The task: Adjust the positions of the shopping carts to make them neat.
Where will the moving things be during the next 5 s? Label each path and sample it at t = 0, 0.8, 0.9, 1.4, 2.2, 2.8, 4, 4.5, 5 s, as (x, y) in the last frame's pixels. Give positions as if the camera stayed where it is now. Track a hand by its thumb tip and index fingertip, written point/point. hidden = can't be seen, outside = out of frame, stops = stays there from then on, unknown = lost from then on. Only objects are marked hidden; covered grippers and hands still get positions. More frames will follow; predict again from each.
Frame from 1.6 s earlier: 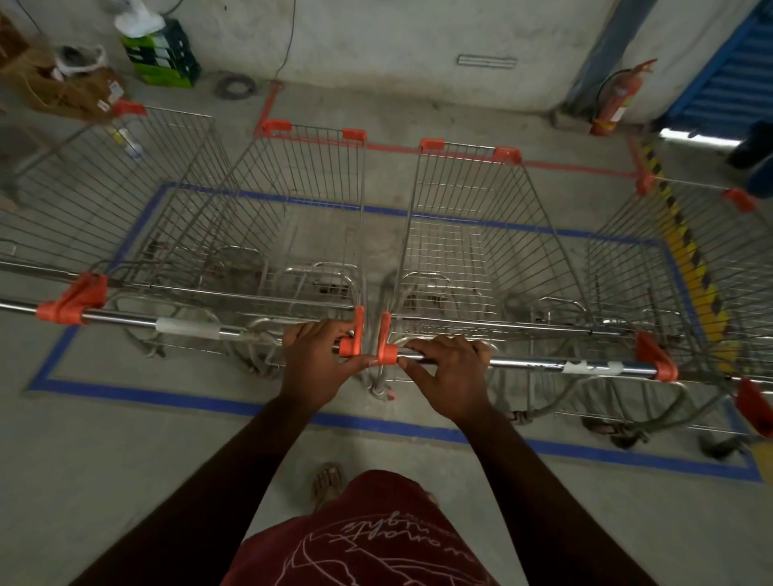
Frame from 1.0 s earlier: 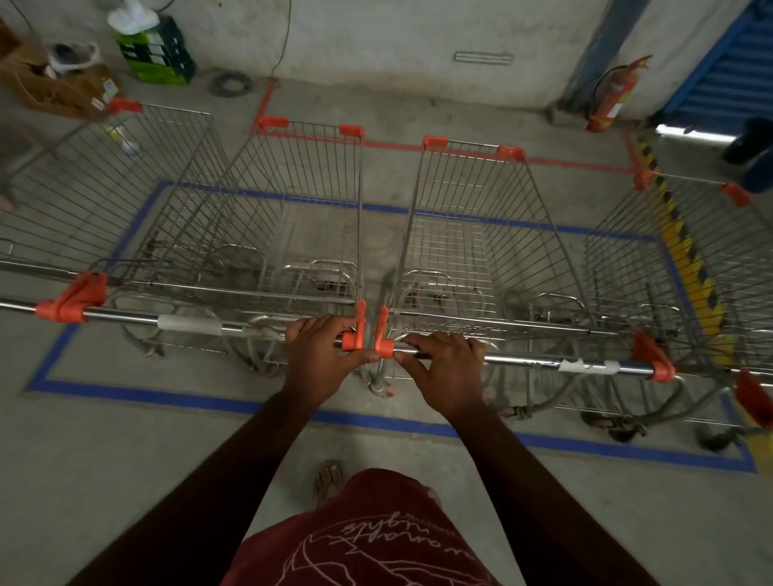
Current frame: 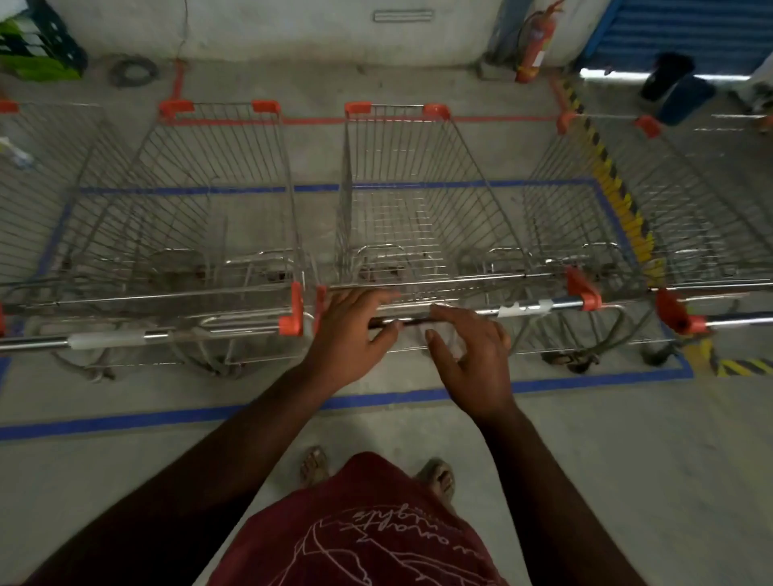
wire shopping cart with orange corners: (425, 217) (502, 216) (502, 216) (475, 201) (462, 210) (447, 210) (420, 214) (408, 214) (417, 208)
wire shopping cart with orange corners: (658, 211) (658, 211) (665, 215) (643, 218) (602, 209) (604, 204) (615, 201) (619, 202) (634, 205)
left hand: (396, 323)/(395, 297) (628, 311)/(625, 287) (621, 304)/(607, 278) (604, 302)/(579, 274) (616, 301)/(578, 266) (624, 309)/(581, 268) (626, 306)/(578, 267) (626, 305)/(578, 266) (681, 281)/(666, 259)
right hand: (432, 332)/(433, 309) (686, 317)/(687, 294) (664, 324)/(687, 287) (653, 322)/(653, 293) (621, 318)/(634, 310) (611, 303)/(622, 297) (614, 302)/(619, 298) (615, 301)/(616, 296) (701, 294)/(700, 266)

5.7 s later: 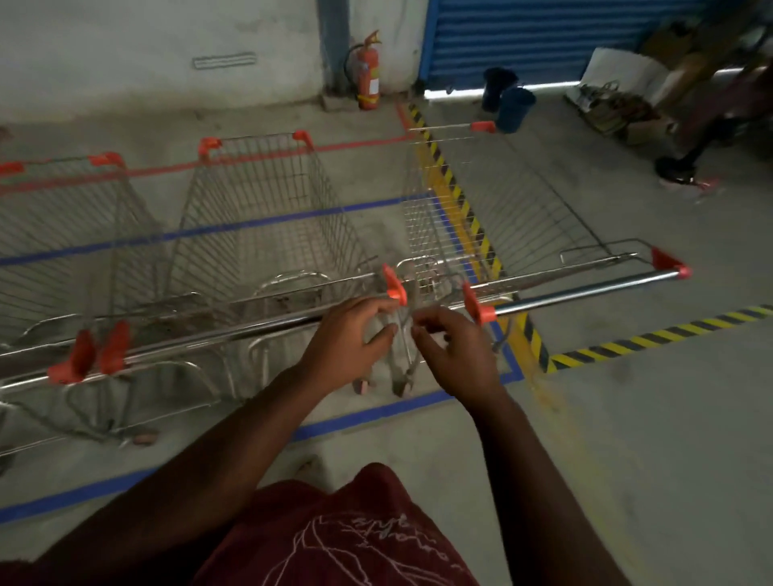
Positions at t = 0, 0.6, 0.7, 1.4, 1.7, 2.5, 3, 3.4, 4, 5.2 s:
wire shopping cart with orange corners: (260, 242) (257, 232) (258, 236) (275, 234) (273, 236) stops
wire shopping cart missing one orange corner: (505, 220) (496, 217) (494, 220) (479, 217) (472, 216) (431, 211) (434, 208) (437, 206) (453, 213) (446, 210)
left hand: (394, 325)/(396, 305) (407, 292)/(394, 271) (406, 289)/(388, 269) (413, 285)/(390, 265) (408, 287)/(388, 266) (419, 299)/(383, 268) (415, 305)/(386, 270) (406, 312)/(384, 270) (406, 311)/(383, 273) (414, 307)/(387, 272)
right hand: (414, 328)/(410, 319) (464, 330)/(470, 288) (467, 325)/(467, 295) (457, 299)/(458, 296) (443, 297)/(439, 290) (409, 304)/(407, 299) (406, 311)/(399, 283) (426, 291)/(448, 292) (423, 298)/(448, 299) (431, 296)/(444, 291)

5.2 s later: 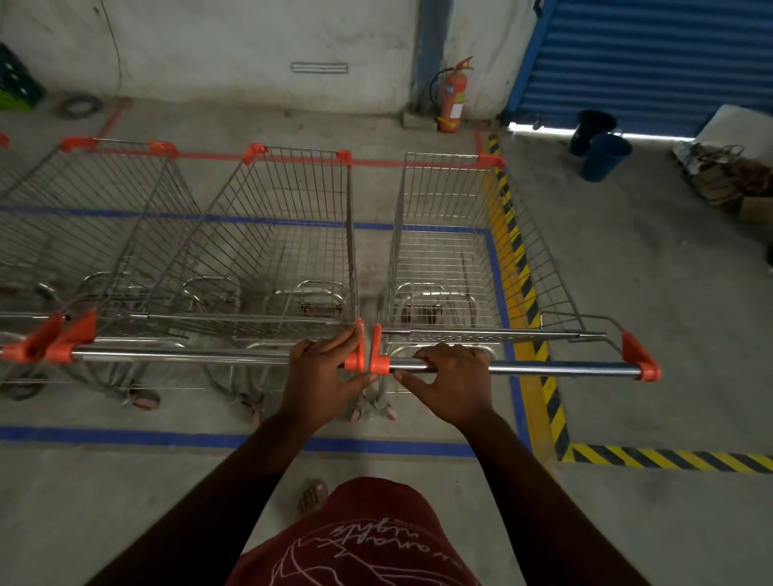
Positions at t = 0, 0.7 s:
left hand: (375, 377)/(360, 329) (363, 362)/(360, 329)
right hand: (398, 369)/(420, 364) (410, 353)/(412, 346)

